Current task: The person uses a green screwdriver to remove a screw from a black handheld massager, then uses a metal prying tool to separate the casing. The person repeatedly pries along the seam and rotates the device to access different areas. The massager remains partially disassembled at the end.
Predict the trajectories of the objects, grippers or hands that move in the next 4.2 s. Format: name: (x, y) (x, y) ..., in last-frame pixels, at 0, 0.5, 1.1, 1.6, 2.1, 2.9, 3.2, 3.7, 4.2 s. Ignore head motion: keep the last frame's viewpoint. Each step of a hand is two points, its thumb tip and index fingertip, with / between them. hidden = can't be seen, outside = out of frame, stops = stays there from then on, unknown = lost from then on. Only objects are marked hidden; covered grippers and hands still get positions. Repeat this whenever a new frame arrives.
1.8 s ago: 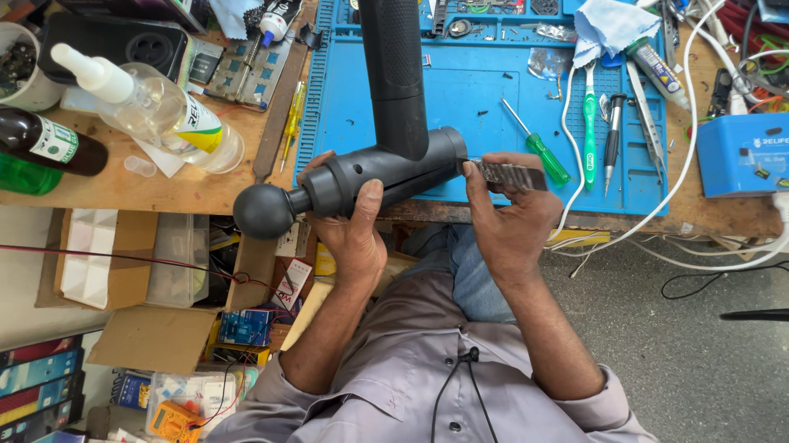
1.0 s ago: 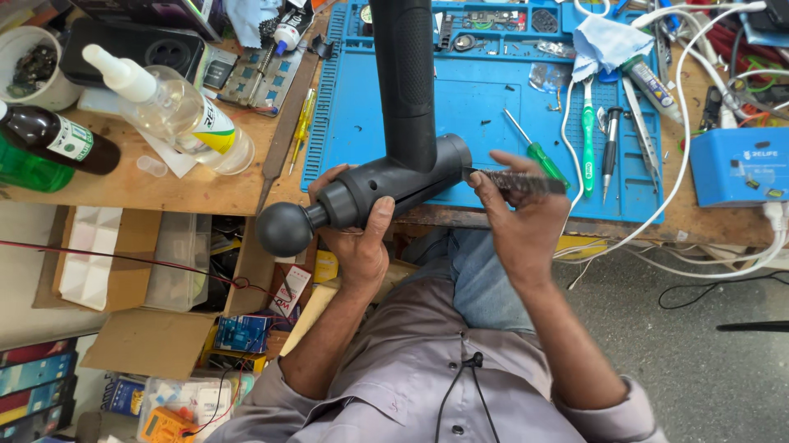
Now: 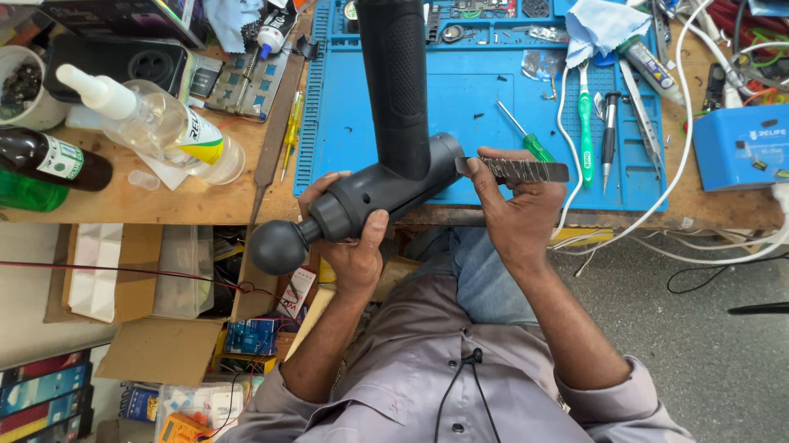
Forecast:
black handheld massage gun: (399, 167) (414, 177) (405, 168) (407, 166) (411, 180) (400, 204) (405, 205) (406, 201) (409, 200)
flat metal prying tool: (515, 170) (492, 207) (510, 161) (486, 174) (507, 200) (503, 211) (506, 211) (512, 210) (475, 224)
left hand: (380, 215)/(334, 180) (401, 233)/(348, 193) (394, 221)/(343, 183) (400, 216)/(351, 183) (394, 234)/(340, 194) (380, 267)/(331, 220) (384, 264)/(336, 220) (386, 265)/(339, 220) (389, 261)/(344, 216)
right hand: (474, 166)/(481, 155) (466, 180)/(478, 177) (460, 154)/(471, 154) (464, 150)/(476, 160) (469, 182)/(477, 178) (464, 199)/(471, 185) (467, 203)/(473, 190) (476, 201)/(484, 189) (459, 200)/(467, 191)

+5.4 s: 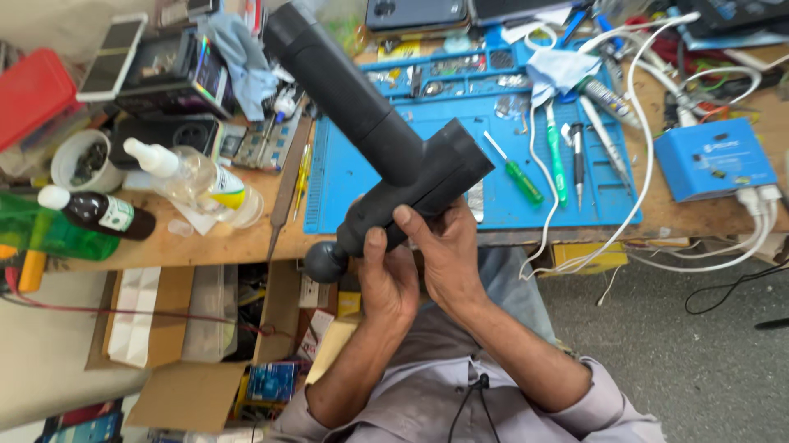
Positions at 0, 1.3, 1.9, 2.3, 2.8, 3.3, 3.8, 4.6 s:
black handheld massage gun: (409, 172) (408, 123) (407, 128) (408, 131) (406, 150) (416, 154) (415, 149) (412, 144)
left hand: (377, 239)/(369, 205) (363, 144)/(365, 90) (365, 151)/(362, 102) (364, 156)/(363, 105) (396, 215)/(391, 96) (438, 198)/(420, 102) (400, 211)/(366, 88) (428, 198)/(392, 101)
right hand: (401, 218)/(414, 187) (419, 170)/(422, 108) (421, 176)/(421, 110) (416, 182)/(422, 113) (423, 189)/(434, 131) (426, 187)/(439, 137) (429, 194)/(441, 137) (424, 187)/(438, 131)

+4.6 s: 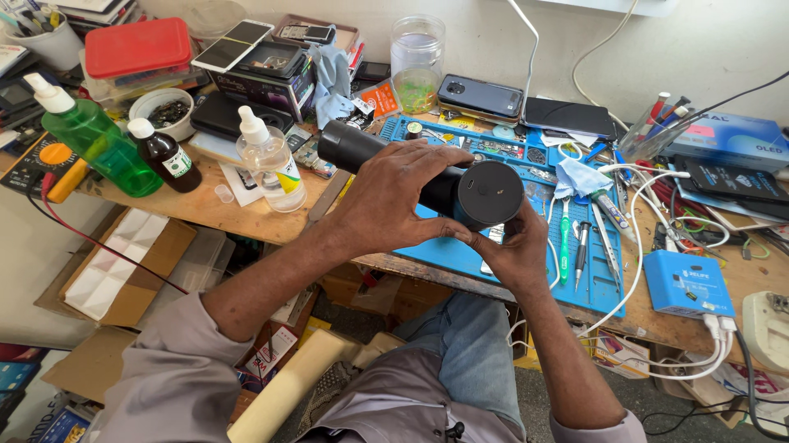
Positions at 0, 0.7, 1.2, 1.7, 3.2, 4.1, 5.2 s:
black handheld massage gun: (462, 194) (463, 189) (470, 190) (477, 179) (402, 191) (391, 187) (397, 224)
left hand: (467, 239)/(465, 155) (494, 241)/(489, 149) (498, 239)/(492, 150) (498, 245)/(433, 171) (407, 250)/(423, 190) (384, 259)/(406, 199) (407, 275)/(421, 214)
right hand: (455, 234)/(480, 193) (453, 230)/(479, 187) (457, 229)/(484, 188) (453, 222)/(500, 188) (417, 263)/(432, 222) (418, 270)/(450, 224) (400, 273)/(434, 216)

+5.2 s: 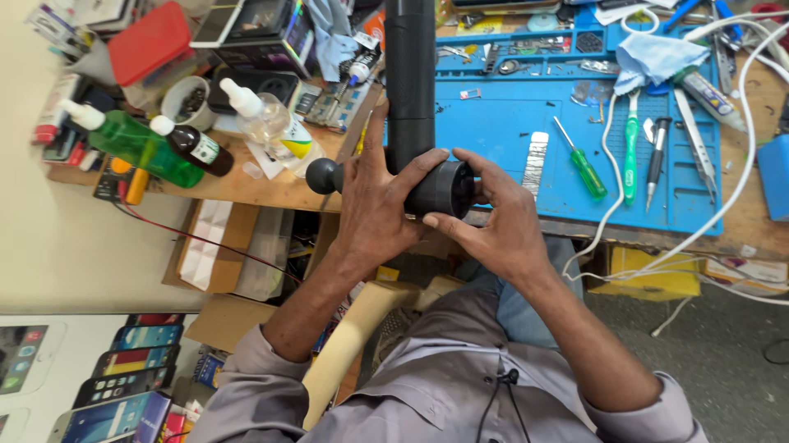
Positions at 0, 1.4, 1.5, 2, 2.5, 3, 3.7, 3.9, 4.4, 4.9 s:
black handheld massage gun: (417, 166) (448, 172) (449, 174) (451, 175) (455, 177) (460, 179) (457, 173) stops
flat metal prying tool: (535, 164) (550, 152) (579, 141) (547, 176) (539, 181) (526, 193) (544, 172) (518, 183) (538, 175) (571, 159)
left hand: (440, 219)/(440, 150) (444, 213)/(420, 163) (446, 214)/(422, 165) (450, 219)/(423, 174) (449, 223)/(423, 180) (453, 227)/(426, 178) stops
right hand: (428, 220)/(458, 148) (572, 178)/(577, 134) (576, 168)/(581, 128) (521, 183)/(540, 161) (512, 182)/(530, 173) (505, 180)/(519, 182) (516, 177)/(529, 158) (504, 186)/(507, 169) (512, 170)/(517, 159) (543, 158)/(547, 141)

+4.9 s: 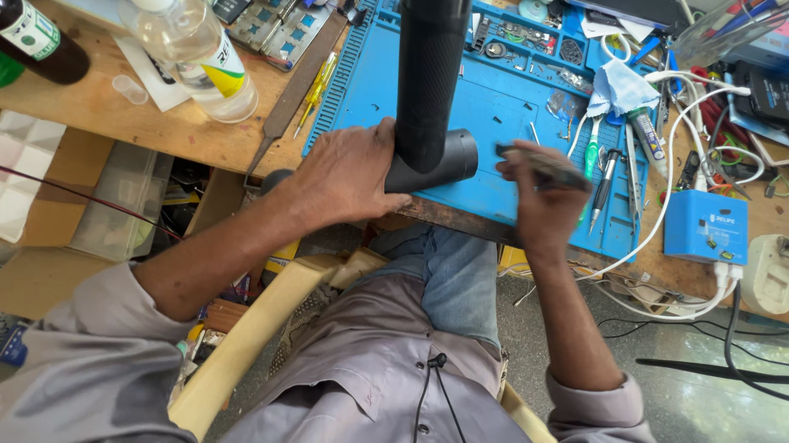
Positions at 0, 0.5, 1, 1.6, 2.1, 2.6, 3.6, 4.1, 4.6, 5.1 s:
black handheld massage gun: (420, 151) (410, 138) (388, 136) (403, 141) (425, 150) (429, 148) (419, 139) (417, 140) (418, 142) (416, 133)
flat metal prying tool: (545, 169) (509, 191) (526, 191) (511, 206) (555, 200) (544, 184) (521, 198) (502, 201) (499, 212) (505, 185)
left hand: (402, 201)/(381, 142) (401, 191)/(375, 128) (390, 193)/(371, 128) (405, 196)/(388, 135) (421, 200)/(397, 148) (421, 200)/(390, 144) (419, 196)/(390, 148) (414, 198)/(381, 149) (411, 201)/(385, 139) (417, 192)/(376, 157)
right hand: (508, 156)/(517, 139) (476, 180)/(485, 167) (519, 203)/(577, 159) (497, 200)/(508, 195) (532, 186)/(524, 175) (505, 172)/(516, 154) (490, 186)/(498, 176) (479, 181)/(489, 172) (478, 180)/(486, 176) (482, 161)/(492, 163)

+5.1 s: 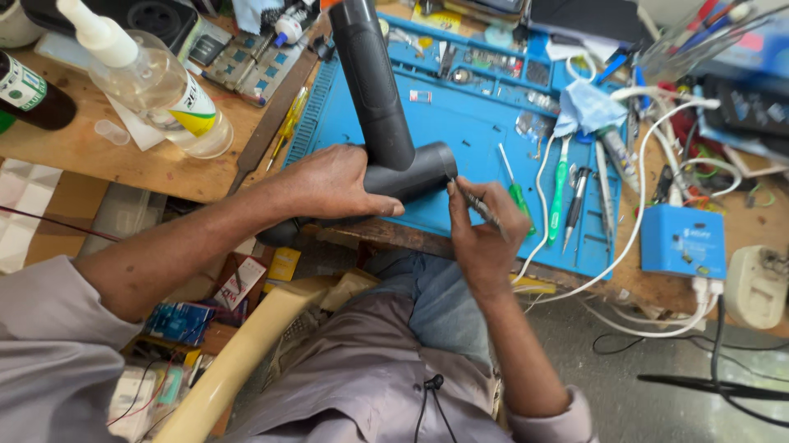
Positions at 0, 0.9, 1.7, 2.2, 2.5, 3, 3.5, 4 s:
black handheld massage gun: (392, 158) (392, 145) (392, 147) (391, 143) (391, 149) (392, 210) (377, 221) (363, 227)
flat metal prying tool: (477, 207) (488, 173) (445, 199) (485, 174) (499, 182) (505, 210) (494, 206) (480, 232)
left hand: (394, 215)/(356, 182) (399, 177)/(369, 175) (402, 184)/(369, 181) (394, 165)/(378, 192) (395, 177)/(380, 197) (408, 276)/(400, 227) (390, 285)/(380, 238) (369, 296)/(367, 249)
right hand: (454, 184)/(463, 185) (457, 155)/(463, 152) (449, 175)/(449, 163) (459, 157)/(467, 150) (464, 165)/(473, 156) (465, 198)/(470, 189) (457, 201)/(463, 195) (440, 223)/(446, 216)

